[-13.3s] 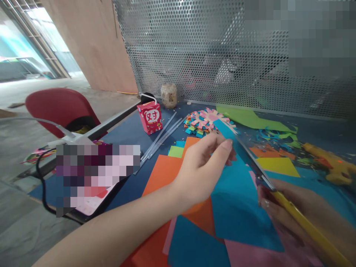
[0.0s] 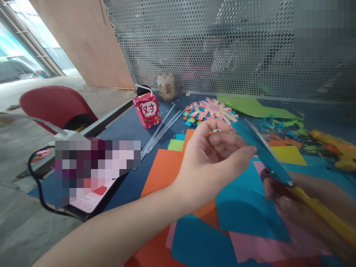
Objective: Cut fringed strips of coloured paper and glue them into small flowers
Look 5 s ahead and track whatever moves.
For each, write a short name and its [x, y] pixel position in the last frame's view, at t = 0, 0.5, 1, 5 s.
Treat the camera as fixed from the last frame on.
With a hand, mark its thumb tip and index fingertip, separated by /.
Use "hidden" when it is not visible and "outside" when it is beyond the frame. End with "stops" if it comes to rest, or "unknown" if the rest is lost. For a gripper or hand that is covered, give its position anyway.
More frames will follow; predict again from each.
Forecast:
blue paper strip: [248, 137] [239, 134] [240, 138] [231, 117]
left hand: [281, 148]/[230, 134] [247, 134]/[237, 141] [247, 137]/[236, 151] [249, 134]/[246, 151]

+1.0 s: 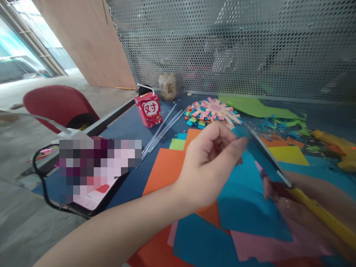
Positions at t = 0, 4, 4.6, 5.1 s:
scissors with yellow and red handles: [289, 186] [296, 187] [294, 186] hidden
blue paper strip: [243, 136] [234, 116] stops
left hand: [250, 136]/[238, 150] [251, 133]/[249, 149] [249, 134]/[243, 149] [246, 134]/[243, 146]
right hand: [262, 194]/[268, 202] [261, 193]/[261, 181] [262, 194]/[265, 191] unknown

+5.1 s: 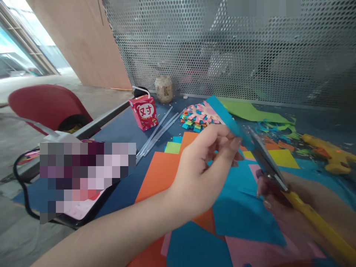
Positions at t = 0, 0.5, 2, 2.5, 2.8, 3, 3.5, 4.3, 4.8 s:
scissors with yellow and red handles: hidden hidden [309, 172] outside outside [290, 149] [314, 148] [335, 138] [311, 141]
blue paper strip: [227, 120] [228, 121] [265, 181] [298, 195] [291, 185] [262, 172] hidden hidden [273, 157]
left hand: [239, 140]/[237, 153] [238, 139]/[235, 150] [248, 198]/[254, 205] [248, 194]/[250, 188] [247, 194]/[249, 194] [252, 210]/[253, 204] [224, 164]/[226, 166] [273, 126]/[265, 123] [289, 165]/[275, 163]

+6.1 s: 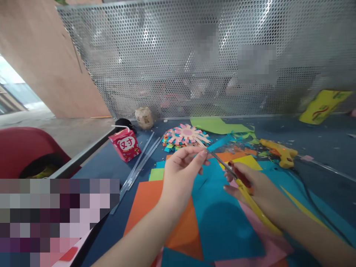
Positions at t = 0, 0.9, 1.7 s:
left hand: [210, 151]/[206, 153] [212, 154]/[213, 157] [213, 154]/[212, 159]
right hand: [221, 184]/[227, 178] [223, 187]/[227, 185] [224, 187]/[230, 186]

